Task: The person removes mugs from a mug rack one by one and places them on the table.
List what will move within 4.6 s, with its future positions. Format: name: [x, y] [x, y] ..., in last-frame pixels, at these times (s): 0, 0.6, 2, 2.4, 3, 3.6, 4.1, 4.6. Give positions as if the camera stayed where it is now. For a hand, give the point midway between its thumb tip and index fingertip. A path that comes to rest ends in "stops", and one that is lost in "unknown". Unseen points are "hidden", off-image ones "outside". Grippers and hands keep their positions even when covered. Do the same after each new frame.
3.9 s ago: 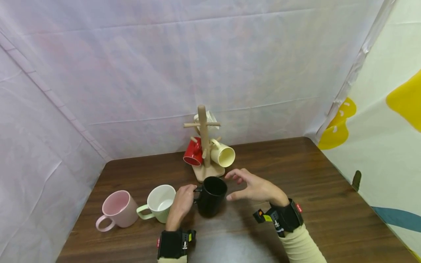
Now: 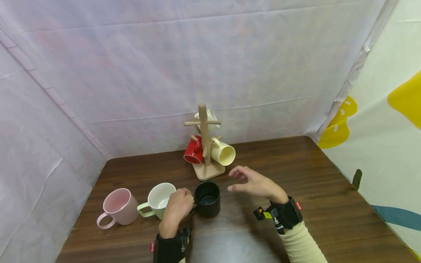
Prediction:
left hand: [189, 196] [189, 189] [192, 186] stops
right hand: [228, 182] [230, 174] [224, 154] [223, 153] [220, 152] stops

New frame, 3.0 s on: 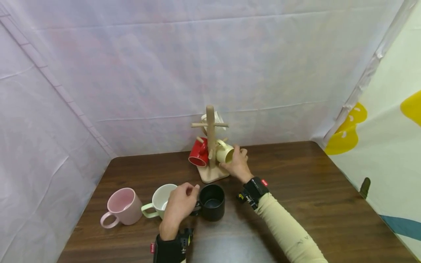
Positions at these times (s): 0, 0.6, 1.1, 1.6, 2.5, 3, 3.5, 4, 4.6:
pale yellow mug: [225, 153] [225, 152] [225, 152] [226, 153] [230, 149] [235, 148] [240, 150] [243, 153] [247, 161]
right hand: [225, 155] [226, 153] [225, 153] [225, 154] [231, 150] [236, 148] [241, 148] [245, 149] [249, 154]

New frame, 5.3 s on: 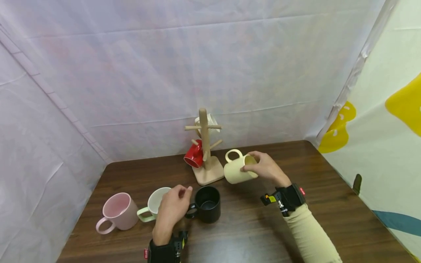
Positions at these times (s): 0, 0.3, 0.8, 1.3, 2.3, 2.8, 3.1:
pale yellow mug: [240, 169] [241, 172] [243, 175] [242, 179] [247, 185] [247, 188] [249, 189]
left hand: [189, 190] [189, 190] [192, 190] [196, 188] [216, 175] [226, 169] [234, 168]
right hand: [242, 161] [242, 164] [243, 168] [244, 173] [248, 177] [247, 180] [248, 181]

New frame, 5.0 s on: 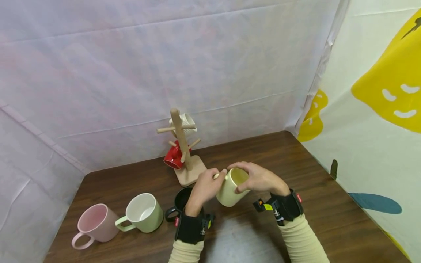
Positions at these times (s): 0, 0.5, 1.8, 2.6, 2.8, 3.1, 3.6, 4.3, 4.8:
left hand: [222, 176] [221, 177] [213, 178] [215, 180] [215, 181] [215, 181] [216, 182] [215, 184] [214, 186]
right hand: [230, 179] [229, 179] [227, 169] [233, 157] [232, 157] [232, 157] [231, 158] stops

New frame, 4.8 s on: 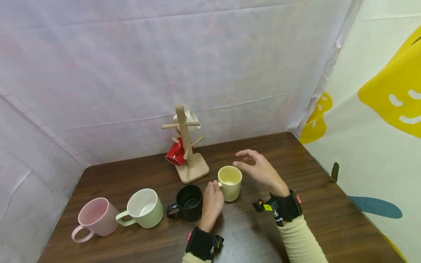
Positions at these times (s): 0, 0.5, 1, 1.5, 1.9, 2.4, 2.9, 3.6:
left hand: [216, 184] [216, 188] [216, 189] [216, 189] [217, 188] [217, 187] [210, 185] [201, 183]
right hand: [233, 159] [232, 161] [232, 161] [231, 162] [229, 162] [228, 162] [220, 149] [202, 128]

